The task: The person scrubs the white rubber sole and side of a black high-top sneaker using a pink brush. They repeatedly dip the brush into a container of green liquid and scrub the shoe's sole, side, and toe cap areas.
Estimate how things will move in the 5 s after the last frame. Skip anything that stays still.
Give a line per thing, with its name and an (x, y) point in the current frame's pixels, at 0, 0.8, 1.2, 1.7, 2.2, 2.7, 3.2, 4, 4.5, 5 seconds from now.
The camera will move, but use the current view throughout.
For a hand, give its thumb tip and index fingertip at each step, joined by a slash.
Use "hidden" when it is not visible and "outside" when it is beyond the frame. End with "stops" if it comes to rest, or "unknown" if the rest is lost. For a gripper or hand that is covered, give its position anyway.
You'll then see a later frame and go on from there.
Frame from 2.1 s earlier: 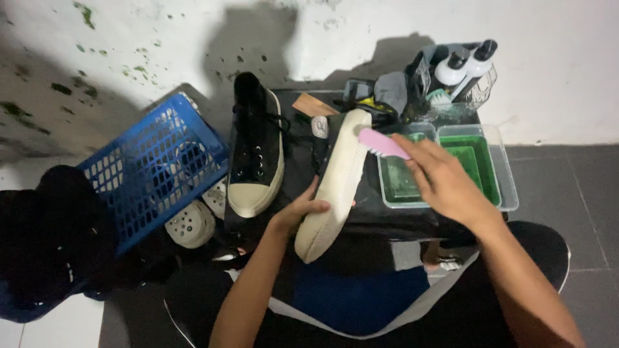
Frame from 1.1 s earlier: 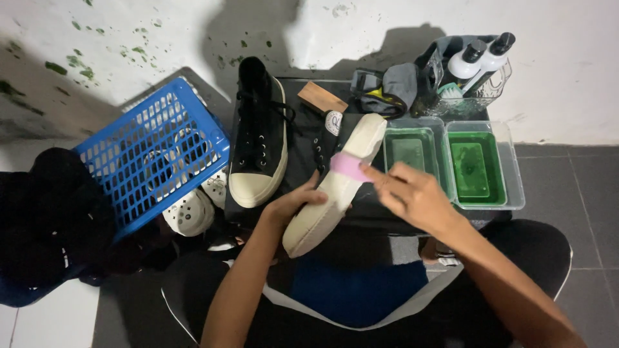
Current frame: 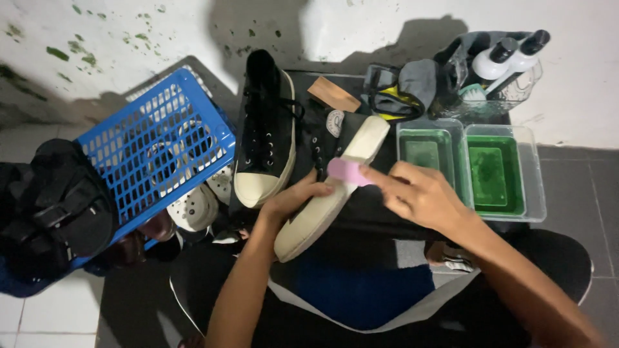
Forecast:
pink scrub brush: (355, 174) (364, 165) (362, 162) (360, 164) (373, 149) (387, 133) (380, 145) (382, 135) (385, 137) (362, 170)
left hand: (330, 191)/(319, 168) (322, 184)/(317, 162) (320, 183)/(320, 166) (327, 179)/(330, 168) (319, 187)/(321, 172) (323, 185)/(322, 172) (334, 186)/(336, 167) (343, 196)/(340, 170) (339, 201)/(337, 170) (333, 199)/(335, 173)
right hand: (384, 183)/(370, 175) (388, 180)/(377, 171) (389, 177)/(370, 166) (386, 180)/(374, 170) (390, 167)/(391, 169) (408, 151)/(408, 162) (399, 163)/(400, 174) (402, 155)/(392, 152) (403, 156)/(398, 158) (390, 183)/(376, 176)

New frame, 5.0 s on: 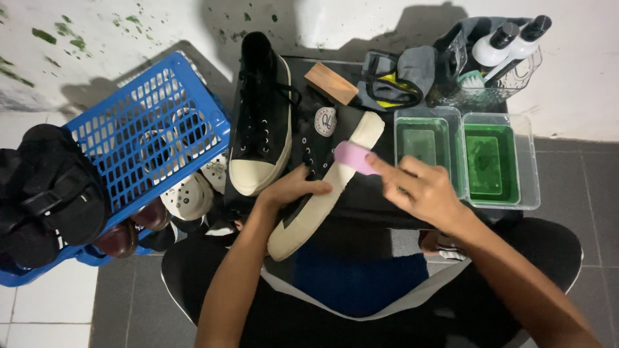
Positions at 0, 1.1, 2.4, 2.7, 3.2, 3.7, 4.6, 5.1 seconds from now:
pink scrub brush: (362, 159) (367, 154) (376, 156) (374, 149) (354, 171) (369, 145) (384, 123) (387, 126)
right hand: (390, 173)/(375, 165) (390, 171)/(378, 161) (399, 172)/(385, 159) (396, 167)/(387, 160) (381, 182)/(365, 171) (395, 162)/(382, 152) (403, 141)/(397, 143) (398, 149)/(395, 144)

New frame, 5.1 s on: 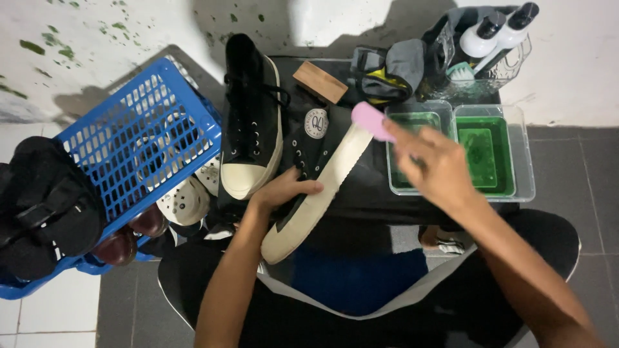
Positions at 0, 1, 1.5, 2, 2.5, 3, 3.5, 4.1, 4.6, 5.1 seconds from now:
pink scrub brush: (378, 123) (371, 126) (374, 130) (351, 159) (343, 160) (358, 147) (355, 157) (365, 142) (377, 123) (377, 121)
left hand: (326, 188)/(324, 163) (322, 184)/(323, 165) (324, 185)/(324, 163) (323, 180)/(322, 162) (330, 143)/(322, 156) (318, 147)/(316, 152) (324, 144)/(324, 152) (322, 144)/(319, 153) stops
right hand: (390, 145)/(387, 140) (388, 142)/(385, 150) (389, 149)/(386, 151) (380, 171)/(364, 161) (370, 169)/(354, 159) (383, 159)/(379, 155) (379, 165)/(376, 162) (390, 154)/(374, 146) (397, 140)/(392, 138) (395, 140)/(384, 127)

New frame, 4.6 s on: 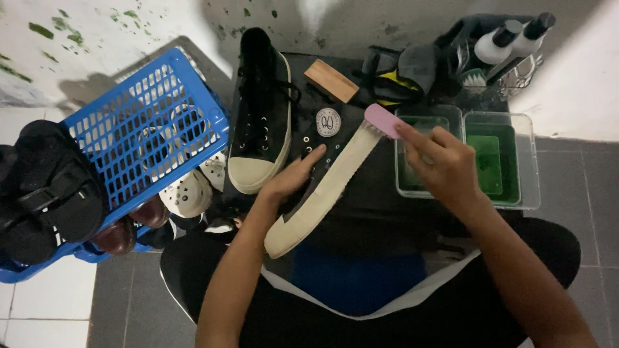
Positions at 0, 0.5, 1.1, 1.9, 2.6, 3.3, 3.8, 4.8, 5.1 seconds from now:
pink scrub brush: (390, 123) (390, 121) (363, 161) (376, 142) (379, 143) (339, 198) (348, 185) (364, 156) (357, 161)
left hand: (332, 145)/(328, 148) (331, 145)/(326, 150) (329, 145)/(324, 150) (327, 145)/(324, 148) (329, 146)/(324, 149) (324, 148)/(319, 151) (327, 144)/(321, 150) (337, 140)/(325, 151) (332, 143)/(351, 160)
right hand: (409, 140)/(404, 139) (407, 141)/(397, 128) (388, 168)/(374, 156) (396, 158)/(386, 156) (397, 163)/(388, 155) (362, 208)/(351, 199) (370, 195)/(363, 190) (384, 172)/(373, 160) (381, 177)/(368, 162)

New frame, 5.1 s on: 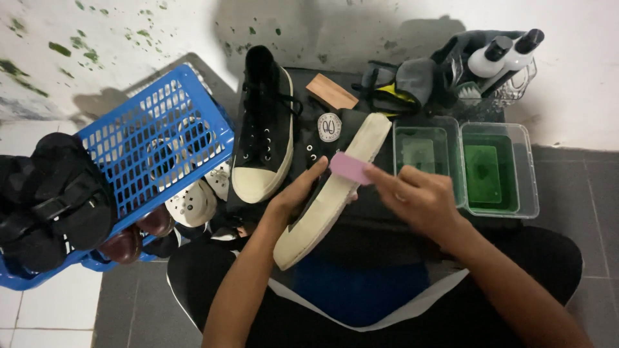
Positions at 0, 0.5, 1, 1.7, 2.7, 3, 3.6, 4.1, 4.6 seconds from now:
black high-top sneaker with white sole: (329, 187) (331, 185) (333, 191) (335, 195) (332, 199) (335, 198) (334, 200) (335, 202) (335, 186)
pink scrub brush: (358, 170) (366, 164) (365, 167) (404, 133) (397, 140) (381, 159) (398, 150) (387, 153) (378, 120)
left hand: (333, 153)/(352, 170) (330, 156)/(353, 179) (348, 205)/(351, 175) (348, 210)/(361, 183) (347, 206)/(358, 189) (352, 208)/(361, 190) (344, 210)/(363, 187) (340, 211)/(357, 190) (335, 188)/(368, 173)
right hand: (381, 185)/(368, 171) (394, 177)/(381, 166) (390, 176)/(375, 164) (426, 150)/(416, 136) (420, 152)/(409, 141) (407, 170)/(393, 163) (419, 160)/(411, 143) (412, 167)/(396, 148) (403, 131)/(384, 122)

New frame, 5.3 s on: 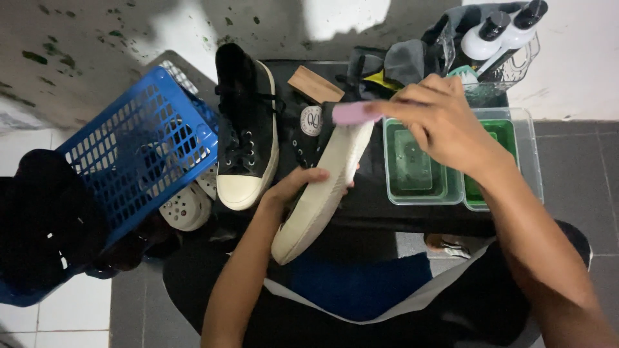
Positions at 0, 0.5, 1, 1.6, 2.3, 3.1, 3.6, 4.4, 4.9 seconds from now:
pink scrub brush: (365, 112) (361, 138) (348, 157) (382, 117) (376, 128) (356, 148) (357, 154) (391, 117) (389, 118)
left hand: (327, 175)/(352, 166) (330, 184)/(349, 189) (332, 186)/(349, 181) (332, 184)/(349, 187) (336, 190)/(351, 192) stops
right hand: (406, 110)/(370, 111) (398, 133)/(365, 129) (385, 144)/(346, 151) (416, 113)/(387, 107) (401, 125)/(381, 111) (381, 142)/(358, 136) (380, 150)/(359, 146) (420, 113)/(397, 108) (421, 113)/(396, 108)

